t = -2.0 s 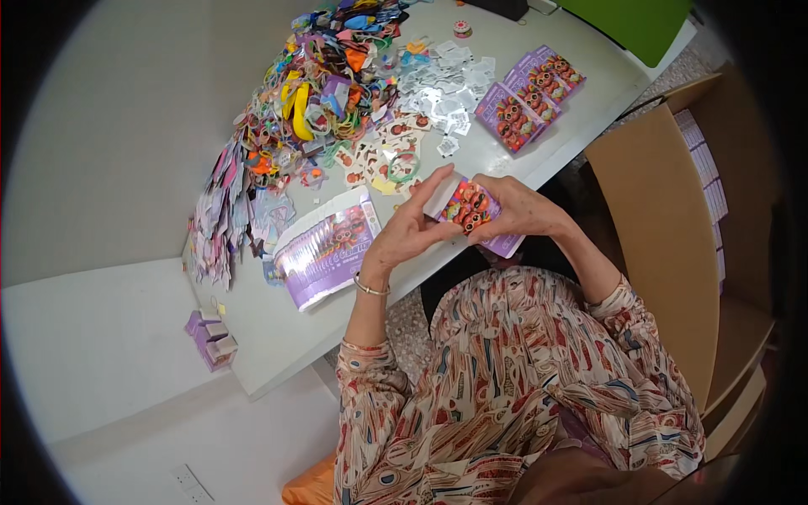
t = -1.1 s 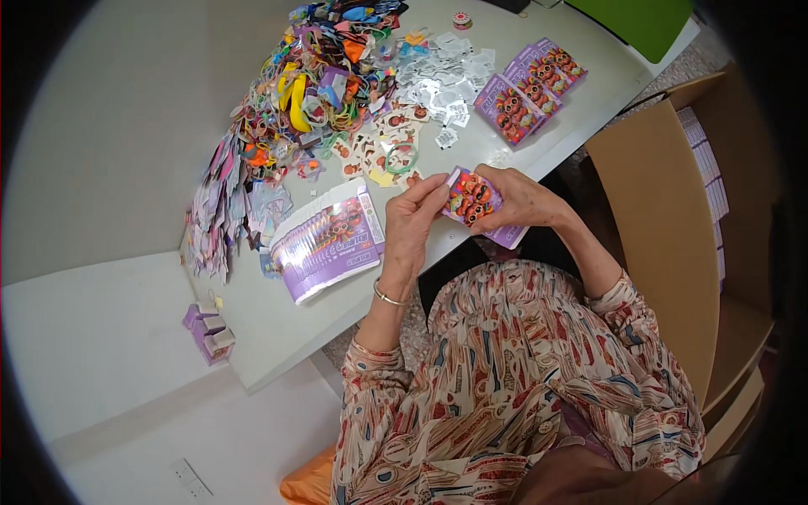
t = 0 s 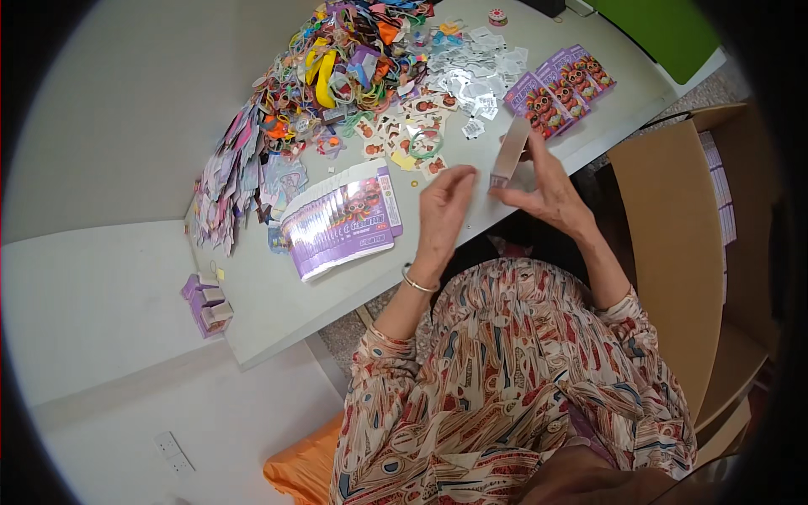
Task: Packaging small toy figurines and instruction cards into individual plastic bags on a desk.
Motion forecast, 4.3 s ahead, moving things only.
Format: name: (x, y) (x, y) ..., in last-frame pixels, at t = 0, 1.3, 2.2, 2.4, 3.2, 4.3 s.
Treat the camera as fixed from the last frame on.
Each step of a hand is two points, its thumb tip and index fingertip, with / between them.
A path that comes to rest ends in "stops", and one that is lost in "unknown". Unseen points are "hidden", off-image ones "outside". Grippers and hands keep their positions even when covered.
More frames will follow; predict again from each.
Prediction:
purple printed toy box: (510, 154) (498, 157) (486, 162) (485, 161) (527, 150) (537, 176)
pastel instruction card: hidden hidden (351, 129) (406, 132) hidden hidden
small cartoon sticker: (433, 165) (433, 165) (433, 165) (433, 165) (433, 165) (519, 161)
left hand: (472, 181)/(475, 173) (317, 172)/(290, 180) (316, 135)/(324, 133) (371, 134)/(377, 128) (421, 162)/(417, 150) (464, 119)/(466, 119)
right hand: (499, 193)/(513, 124) (505, 185)/(514, 127) (492, 191)/(501, 131) (487, 193)/(498, 137) (518, 180)/(547, 122) (536, 209)/(555, 152)

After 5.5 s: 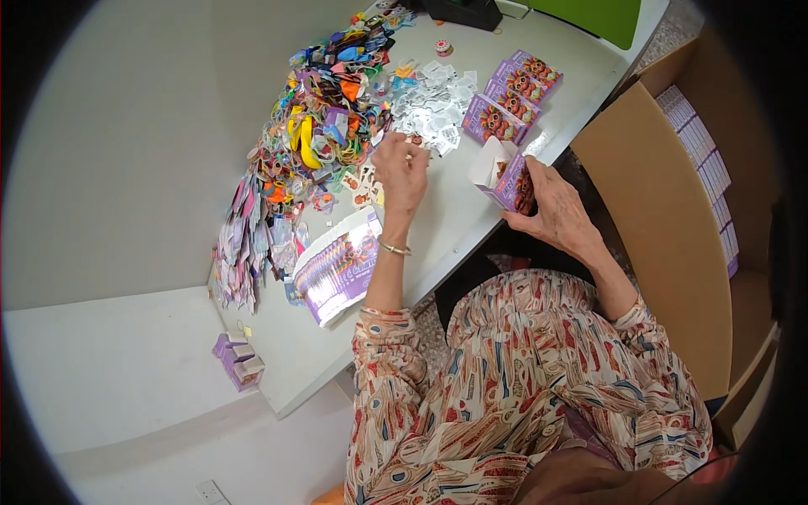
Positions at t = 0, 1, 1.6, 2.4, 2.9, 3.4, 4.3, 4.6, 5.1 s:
purple printed toy box: (514, 184) (477, 188) (467, 187) (463, 185) (458, 188) stops
green ring bracelet: hidden (409, 187) (437, 185) hidden hidden hidden hidden hidden hidden
bagged purple star trinket: (324, 199) (324, 199) (324, 199) (324, 199) (324, 199) (323, 196) (419, 178) hidden hidden
left hand: (427, 157)/(420, 155) (400, 182)/(392, 177) (430, 170)/(425, 162) (332, 119)/(325, 119) (431, 183)/(426, 169) (324, 203)/(313, 205) (406, 177)/(400, 176) (427, 185)/(423, 174) (429, 189)/(413, 172)
right hand: (512, 215)/(531, 157) (484, 213)/(487, 161) (475, 213)/(477, 165) (469, 214)/(475, 165) (465, 215)/(468, 167) (464, 211)/(471, 159) (464, 215)/(465, 165) (462, 217)/(465, 169) (457, 213)/(465, 143)

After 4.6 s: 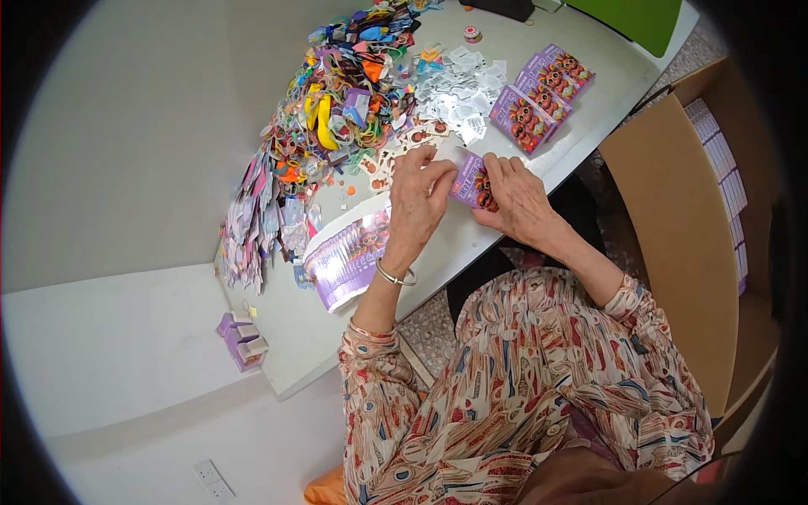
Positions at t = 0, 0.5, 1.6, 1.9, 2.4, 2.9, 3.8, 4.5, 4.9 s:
purple printed toy box: (475, 182) (480, 177) (487, 184) (491, 178) (509, 200) (493, 199) (487, 200) (492, 198) (496, 189)
left hand: (450, 174)/(447, 163) (452, 180)/(437, 161) (472, 192)/(467, 172) (470, 185)/(461, 162) (487, 228)/(476, 197) (468, 209)/(464, 183) (465, 195)/(463, 183) (474, 202)/(474, 185) (476, 193)/(472, 177)
right hand: (483, 210)/(489, 161) (477, 206)/(492, 135) (481, 211)/(489, 147) (486, 208)/(492, 145) (494, 235)/(506, 166) (493, 226)/(489, 166) (489, 224)/(489, 165) (487, 217)/(486, 166) (489, 210)/(493, 155)

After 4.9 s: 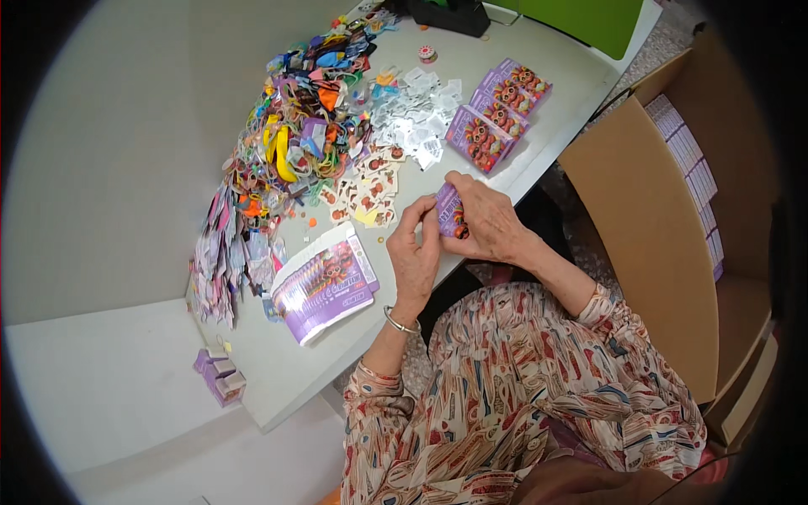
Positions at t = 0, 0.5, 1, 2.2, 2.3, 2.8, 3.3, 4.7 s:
purple printed toy box: (453, 212) (476, 124) (497, 114) stops
purple printed toy box: (336, 271) (336, 271) (340, 271) (438, 201) (438, 202) (454, 234) (460, 247) (468, 242)
left hand: (435, 216)/(430, 200) (438, 233)/(423, 213) (369, 273)/(340, 241) (427, 218)/(393, 190) (429, 219)/(396, 191) (432, 241)/(417, 202) (440, 257)/(425, 207) (429, 226)/(432, 211)
right hand: (450, 232)/(450, 176) (476, 147)/(474, 96) (447, 160)/(447, 101) (433, 226)/(449, 184) (436, 227)/(451, 188) (444, 243)/(441, 226) (444, 249)/(445, 236) (454, 215)/(448, 213)

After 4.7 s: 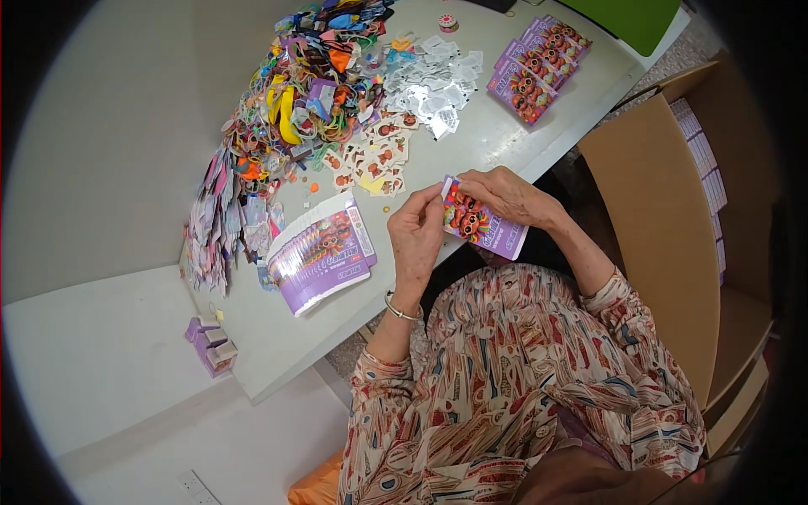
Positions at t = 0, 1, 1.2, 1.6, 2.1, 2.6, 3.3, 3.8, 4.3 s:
purple printed toy box: (480, 220) (478, 208) (447, 187) (478, 160) (476, 157) (460, 165) (528, 153) (499, 155) (460, 160)
left hand: (439, 199)/(442, 184) (429, 198)/(433, 188) (420, 192)/(432, 183) (422, 192)/(422, 185) (385, 174)/(369, 167) (359, 159)/(359, 158) (441, 130)/(429, 123) (443, 126)/(439, 124) (361, 112)/(360, 107)
right hand: (466, 190)/(460, 188) (480, 169)/(469, 156) (471, 199)/(460, 133) (472, 190)/(483, 130) (480, 181)/(489, 125) (471, 194)/(475, 134) (521, 179)/(549, 130) (503, 184)/(520, 130) (457, 192)/(469, 135)

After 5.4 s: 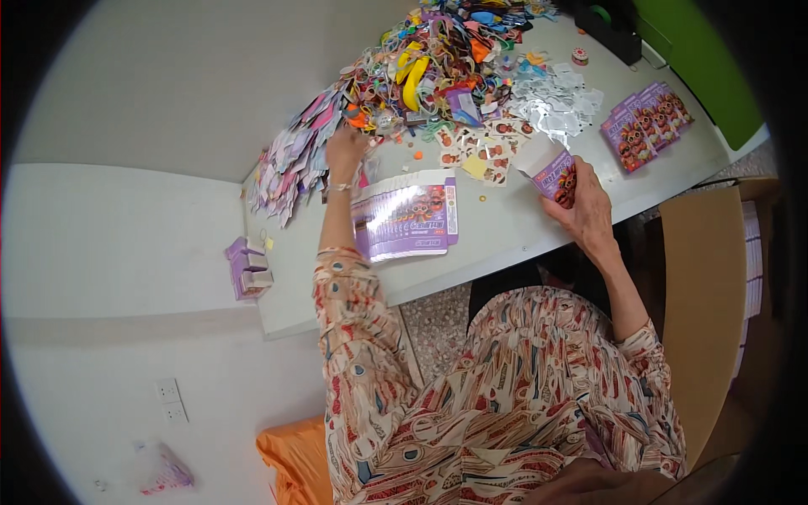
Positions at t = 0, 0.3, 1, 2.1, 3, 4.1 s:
purple printed toy box: (558, 178) (554, 180) (540, 178) stops
left hand: (366, 144)/(352, 141) (352, 195)/(338, 174) (317, 174)/(311, 170) (516, 156)/(519, 146) (456, 114)/(451, 94) (519, 160)/(519, 152)

